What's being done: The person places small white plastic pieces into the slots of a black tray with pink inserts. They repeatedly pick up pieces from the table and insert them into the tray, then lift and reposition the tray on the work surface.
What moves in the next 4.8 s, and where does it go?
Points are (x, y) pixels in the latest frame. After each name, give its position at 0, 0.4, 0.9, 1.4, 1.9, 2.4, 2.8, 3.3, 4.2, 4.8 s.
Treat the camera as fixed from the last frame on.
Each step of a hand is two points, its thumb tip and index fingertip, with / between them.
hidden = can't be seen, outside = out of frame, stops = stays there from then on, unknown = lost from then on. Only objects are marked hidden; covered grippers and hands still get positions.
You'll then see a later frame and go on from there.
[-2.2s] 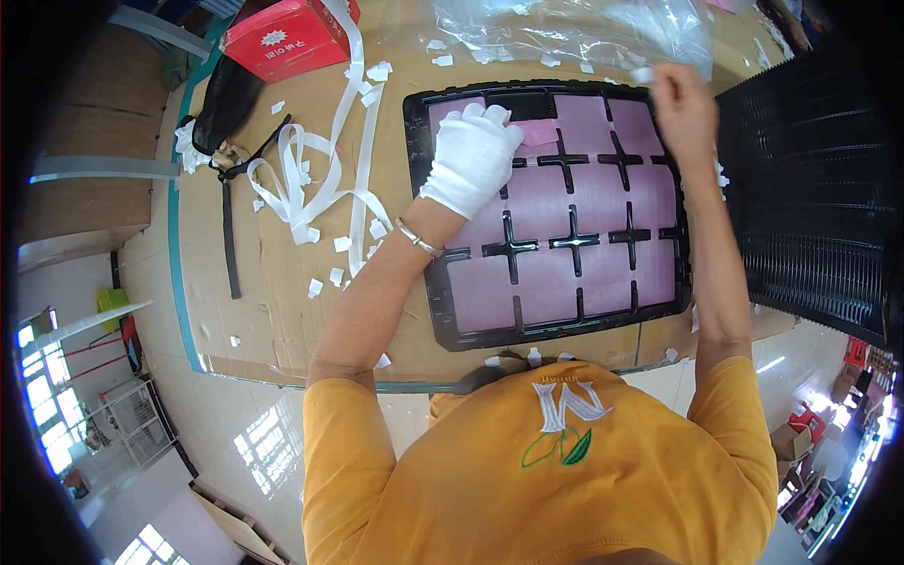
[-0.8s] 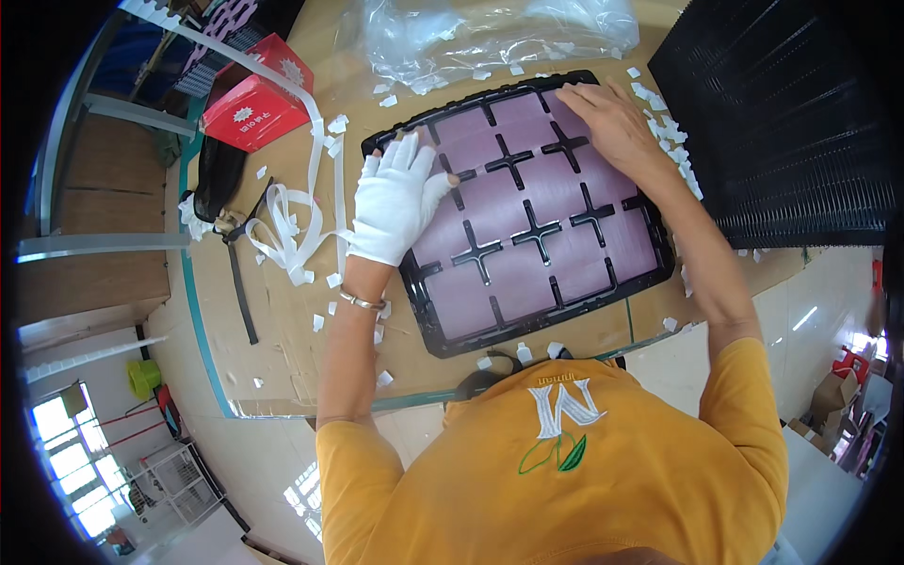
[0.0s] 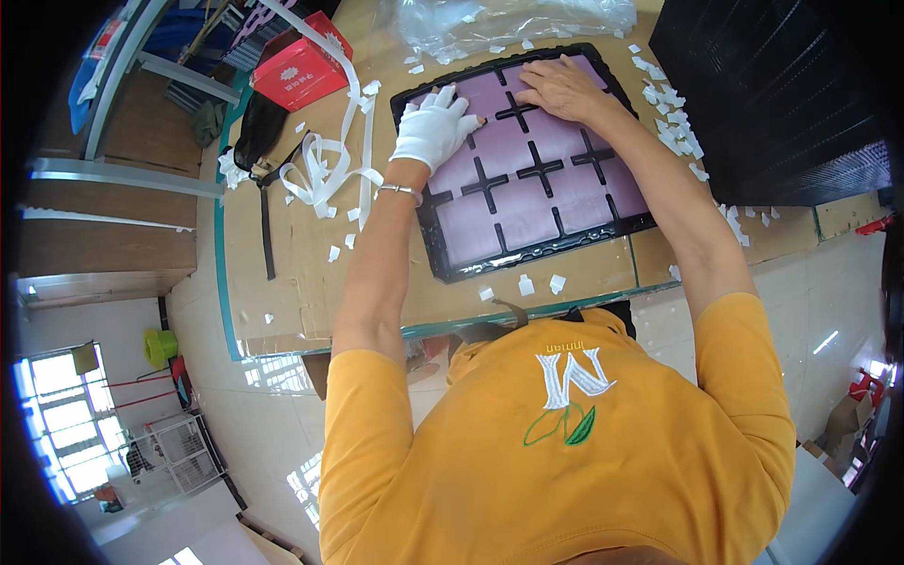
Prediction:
left hand: (478, 121)/(462, 106) (458, 173)/(449, 147) (480, 257)/(460, 224) (480, 211)/(453, 168) (483, 210)/(462, 168) (410, 223)/(402, 201) (435, 236)/(429, 217) (502, 111)/(496, 95) (559, 97)/(576, 88) (560, 294)/(570, 278)
right hand: (520, 95)/(524, 77) (599, 95)/(590, 74) (631, 214)/(636, 178) (611, 161)/(611, 123) (606, 156)/(617, 127) (664, 143)/(653, 120) (599, 131)/(582, 114) (598, 125)/(580, 108) (666, 201)/(665, 182) (656, 236)/(664, 218)

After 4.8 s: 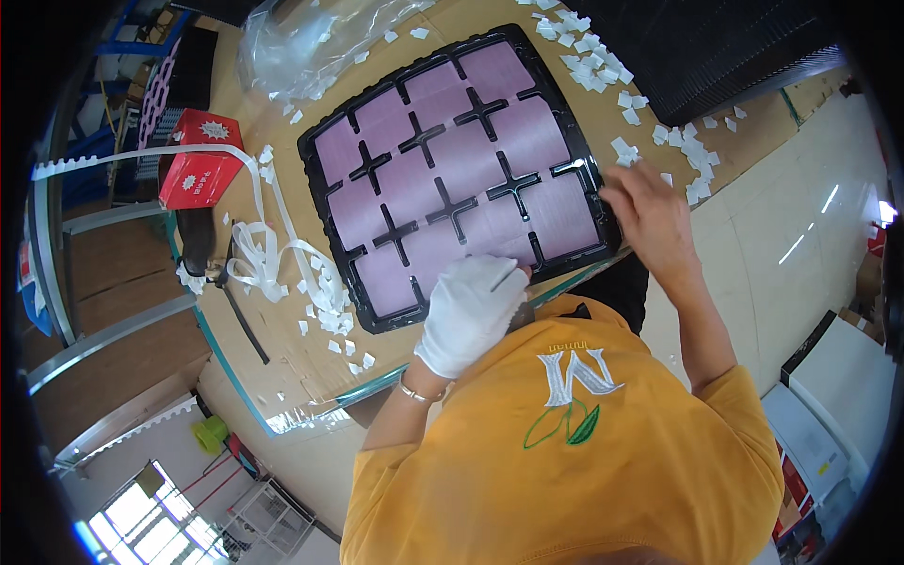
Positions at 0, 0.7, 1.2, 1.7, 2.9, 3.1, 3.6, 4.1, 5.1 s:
left hand: (517, 295)/(520, 278) (459, 123)/(454, 112) (407, 119)/(396, 106) (494, 265)/(491, 253) (537, 165)/(530, 135) (542, 199)/(535, 142) (553, 193)/(534, 127) (472, 225)/(436, 176) (422, 237)/(380, 208)
right hand: (607, 191)/(611, 168) (516, 42)/(513, 38) (549, 49)/(532, 30) (629, 216)/(627, 203) (619, 232)/(622, 220) (569, 209)/(576, 158) (538, 186)/(545, 126) (520, 183)/(530, 130) (527, 200)/(524, 133)

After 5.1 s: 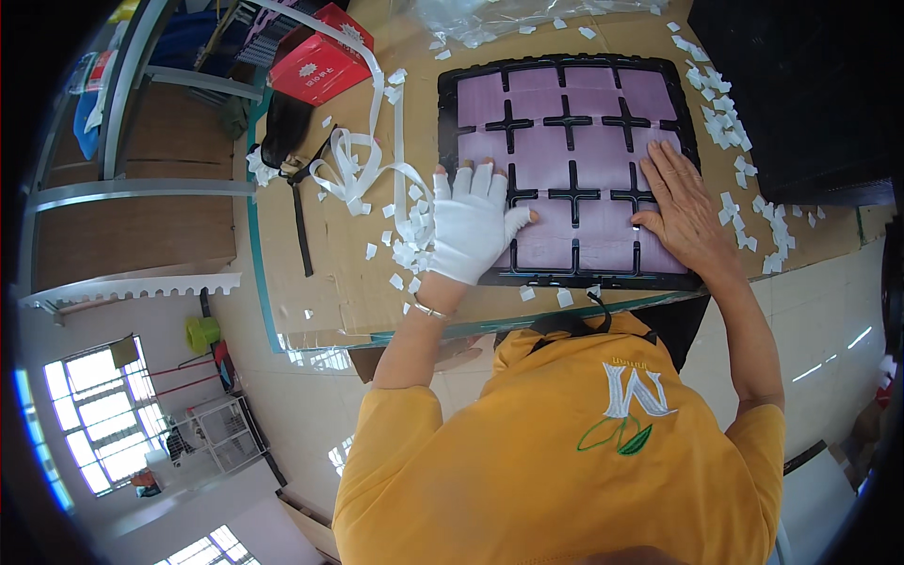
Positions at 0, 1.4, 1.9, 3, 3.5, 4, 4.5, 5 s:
black plastic tray with pink foam inserts: (571, 164) (571, 164) (571, 164) (571, 164) (571, 164) (571, 164) (571, 166) (568, 182)
left hand: (527, 211)/(496, 170) (413, 86)/(411, 72) (492, 71)/(453, 53) (481, 121)/(444, 77) (425, 186)/(404, 160) (431, 208)/(425, 197) (447, 237)/(437, 241) (440, 256)/(431, 253)
right hand: (633, 216)/(649, 157) (700, 227)/(709, 206) (706, 229)/(713, 211) (717, 205)/(719, 185) (669, 127)/(656, 113) (702, 169)/(699, 146) (705, 224)/(714, 211) (714, 248)/(709, 232)

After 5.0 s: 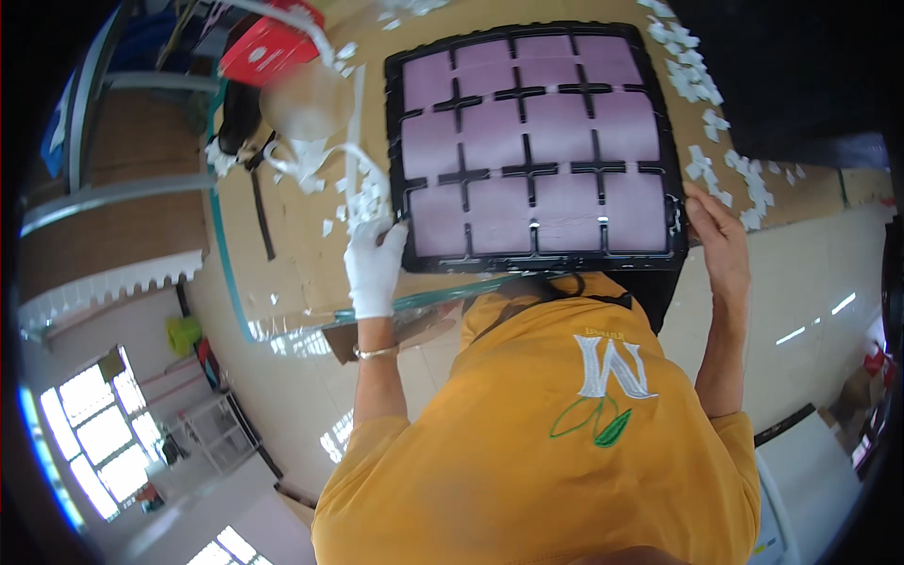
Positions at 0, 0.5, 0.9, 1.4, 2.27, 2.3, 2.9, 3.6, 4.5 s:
black plastic tray with pink foam inserts: (528, 141) (539, 109) (533, 98) (537, 115) hidden hidden hidden hidden hidden
left hand: (398, 225)/(390, 223) (384, 203)/(382, 198) (331, 197)/(360, 185) (341, 216)/(310, 233) (203, 217)/(265, 148) (198, 150)/(276, 89) unknown
right hand: (688, 205)/(682, 189) (715, 172)/(707, 139) (759, 172)/(740, 125) (794, 207)/(771, 133) unknown

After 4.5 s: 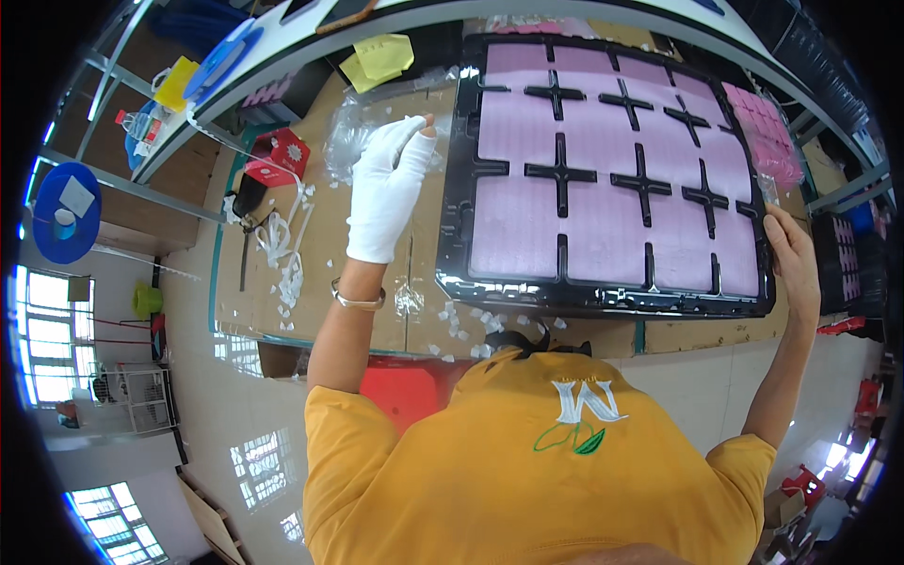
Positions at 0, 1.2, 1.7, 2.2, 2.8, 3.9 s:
black plastic tray with pink foam inserts: (630, 158) (616, 173) (617, 162) (603, 178) (617, 165) (310, 324)
left hand: (430, 137)/(428, 123) (435, 139)/(429, 120) (537, 188)/(518, 135) (490, 100)/(482, 87) (445, 50)/(448, 48) (236, 345)/(233, 332)
right hand: (769, 218)/(761, 207) (770, 228)/(762, 219) (766, 234)/(759, 222) (764, 233)/(757, 220) (765, 223)/(756, 212) (389, 316)/(373, 284)

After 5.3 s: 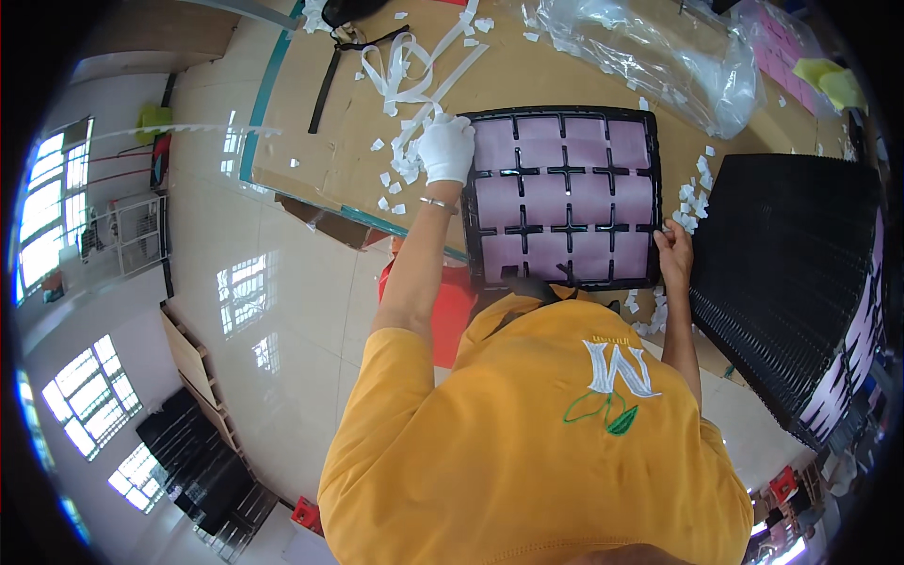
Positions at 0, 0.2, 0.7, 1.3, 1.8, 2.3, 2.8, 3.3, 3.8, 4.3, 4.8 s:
black plastic tray with pink foam inserts: (562, 201) (563, 196) (564, 195) (560, 192) (561, 182) (565, 180) (558, 183) (560, 184) (555, 188) (554, 186) (546, 188)
left hand: (470, 129)/(465, 127) (471, 128)/(465, 125) (447, 180)/(440, 178) (453, 269)/(446, 269) (473, 265)/(469, 260) (477, 261)/(472, 256) (463, 255)/(454, 245) (462, 195)/(458, 196) (439, 200)/(432, 191) (505, 224)/(491, 194) (512, 216)/(495, 180)
right hand: (657, 232)/(666, 221) (664, 229)/(669, 221) (665, 231)/(670, 223) (612, 244)/(612, 232) (507, 233)/(502, 223) (501, 245)/(492, 229) (548, 205)/(547, 190) (658, 201)/(660, 198) (667, 203)/(660, 208) (654, 193)/(648, 201) (649, 206)/(658, 195)

